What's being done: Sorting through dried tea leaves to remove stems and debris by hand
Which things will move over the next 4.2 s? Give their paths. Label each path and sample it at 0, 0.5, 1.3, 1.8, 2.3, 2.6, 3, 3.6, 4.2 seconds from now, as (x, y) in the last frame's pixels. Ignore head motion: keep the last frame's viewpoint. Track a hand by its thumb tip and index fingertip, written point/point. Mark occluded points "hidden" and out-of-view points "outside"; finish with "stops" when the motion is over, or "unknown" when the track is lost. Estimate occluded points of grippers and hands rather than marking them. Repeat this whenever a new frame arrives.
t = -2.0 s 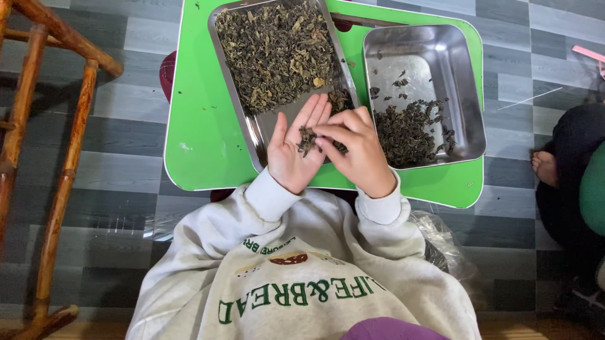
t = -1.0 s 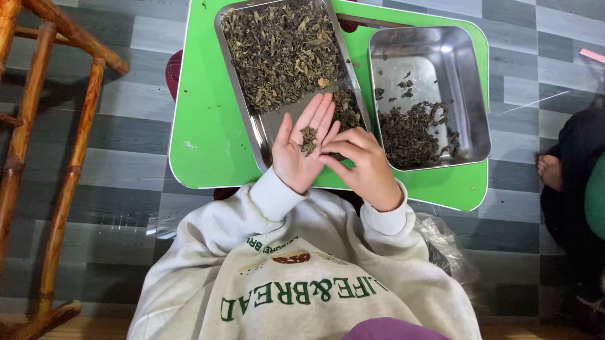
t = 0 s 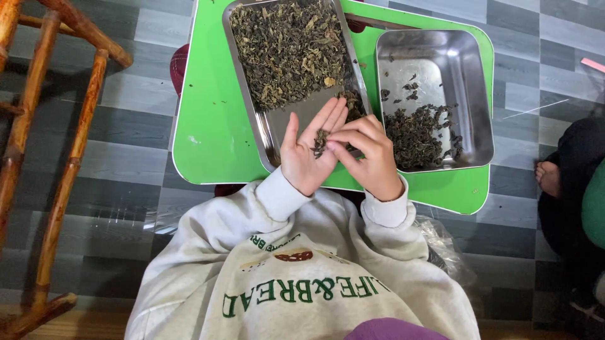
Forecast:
handful of dried tea leaves: (320, 143) (318, 146) (323, 144) (323, 149) (330, 144) (330, 143) (322, 161) (323, 167) hidden
left hand: (291, 116)/(334, 101) (293, 117)/(334, 103) (297, 119)/(339, 107) (301, 120)/(342, 110) (300, 119)/(345, 109) (297, 118)/(345, 109) (298, 118)/(348, 109) (307, 120)/(351, 115) (373, 110)/(383, 94)
right hand: (329, 142)/(328, 137) (326, 141)/(324, 135) (323, 162)/(318, 153) (323, 162)/(321, 155) (419, 135)/(419, 128) (363, 148)/(364, 142) (324, 156)/(321, 152) (322, 155)/(322, 153) (429, 135)/(431, 135)

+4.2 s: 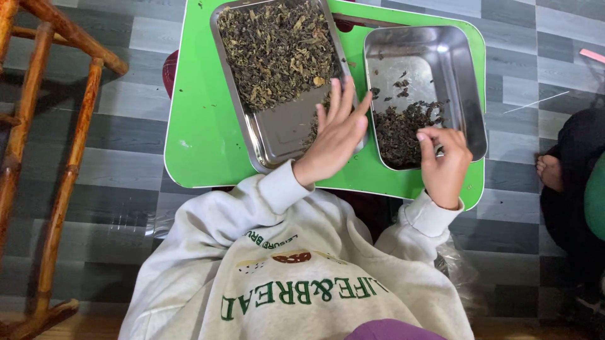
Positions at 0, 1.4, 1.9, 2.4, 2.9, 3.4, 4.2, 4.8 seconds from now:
handful of dried tea leaves: hidden hidden hidden (274, 32) (318, 71) (320, 70) (302, 121) (225, 162)
left hand: (360, 110)/(372, 94) (291, 73)/(293, 58) (291, 69)/(297, 57) (291, 39)/(294, 26) (328, 75)/(333, 68) (298, 33)/(308, 10) (290, 88)/(313, 64) (212, 133)/(231, 109)
right hand: (420, 133)/(422, 133) (412, 137)/(410, 140) (408, 139)/(406, 142) (360, 72)/(347, 64) (327, 47)/(310, 35) (333, 51)/(326, 39) (363, 85)/(286, 81) (330, 78)/(314, 75)

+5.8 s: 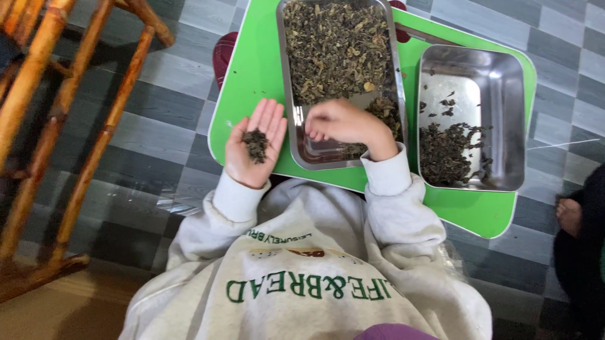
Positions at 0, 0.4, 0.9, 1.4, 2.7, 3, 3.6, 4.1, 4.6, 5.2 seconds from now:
handful of dried tea leaves: (255, 145) (274, 144) (302, 149) (318, 136) (318, 130) (320, 130) (323, 133) (322, 136) stops
left hand: (248, 120)/(265, 103) (268, 118)/(287, 101) (301, 121)/(318, 103) (317, 113)/(335, 97) (315, 97)/(342, 89) (317, 100)/(344, 90) (321, 104)/(349, 94) (322, 107)/(352, 101) (324, 105)/(355, 99) (325, 112)/(351, 101)
right hand: (312, 119)/(308, 127) (307, 115)/(302, 113) (301, 150)/(309, 136) (316, 144)/(325, 130) (325, 122)/(321, 113) (342, 121)/(341, 111) (363, 126)/(366, 120) (337, 131)/(335, 128) (353, 126)/(350, 123) (452, 139)/(455, 136)

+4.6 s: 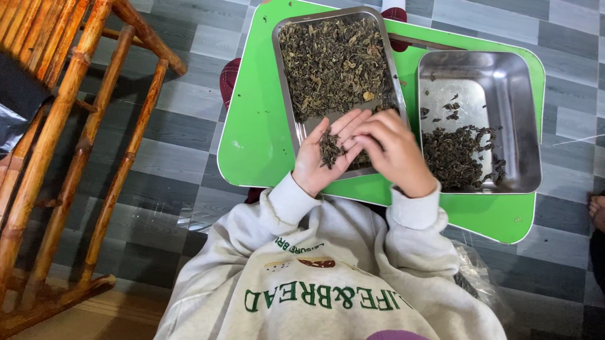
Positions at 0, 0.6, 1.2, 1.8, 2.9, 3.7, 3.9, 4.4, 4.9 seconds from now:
left hand: (328, 118)/(358, 110) (329, 125)/(354, 112) (328, 124)/(354, 111) (325, 122)/(350, 120) (322, 121)/(361, 115) stops
right hand: (357, 137)/(354, 134) (460, 142)/(463, 139) (337, 147)/(334, 137) (335, 137)/(332, 133) (353, 157)/(353, 147) (349, 156)/(350, 147) (345, 159)/(349, 148) (345, 160)/(348, 147) (343, 164)/(346, 152)

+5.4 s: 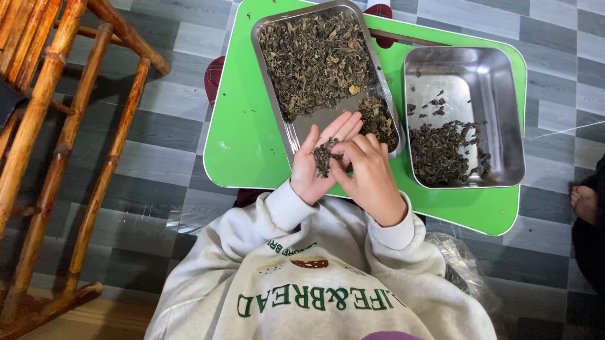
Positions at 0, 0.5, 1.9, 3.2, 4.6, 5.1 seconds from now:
handful of dried tea leaves: (324, 156) (324, 156) (327, 162) (327, 173) (327, 162) (328, 162)
left hand: (315, 124)/(349, 113) (317, 125)/(347, 113) (319, 130)/(351, 118) (326, 135)/(356, 125) (319, 132)/(349, 119) (320, 133)/(351, 120)
right hand: (331, 164)/(334, 154) (348, 156)/(347, 147) (428, 141)/(426, 139) (332, 164)/(330, 159) (329, 185)/(324, 178) (338, 184)/(337, 180)

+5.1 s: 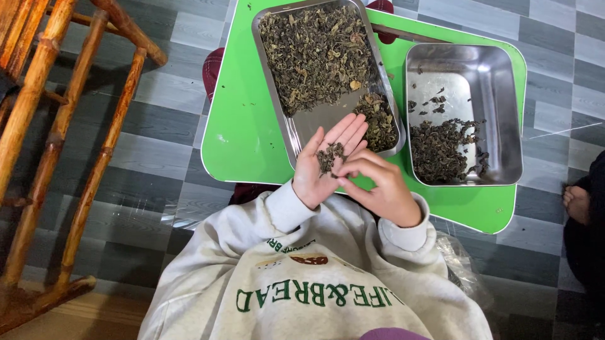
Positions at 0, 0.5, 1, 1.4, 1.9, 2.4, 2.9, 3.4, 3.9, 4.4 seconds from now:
handful of dried tea leaves: (329, 158) (331, 156) (332, 158) (331, 156) (331, 159) (333, 159) (340, 163) stops
left hand: (322, 128)/(353, 115) (326, 128)/(356, 116) (324, 128)/(354, 116) (323, 130)/(354, 117) (325, 131)/(355, 119) (326, 131)/(358, 119) (335, 134)/(367, 124) stops
right hand: (339, 180)/(338, 175) (447, 146)/(444, 144) (341, 173)/(341, 165) (333, 170)/(330, 164) (347, 166)/(345, 159) (431, 151)/(434, 146) (358, 165)/(357, 157) (394, 158)/(398, 152) (339, 174)/(336, 170) (351, 176)/(346, 172)

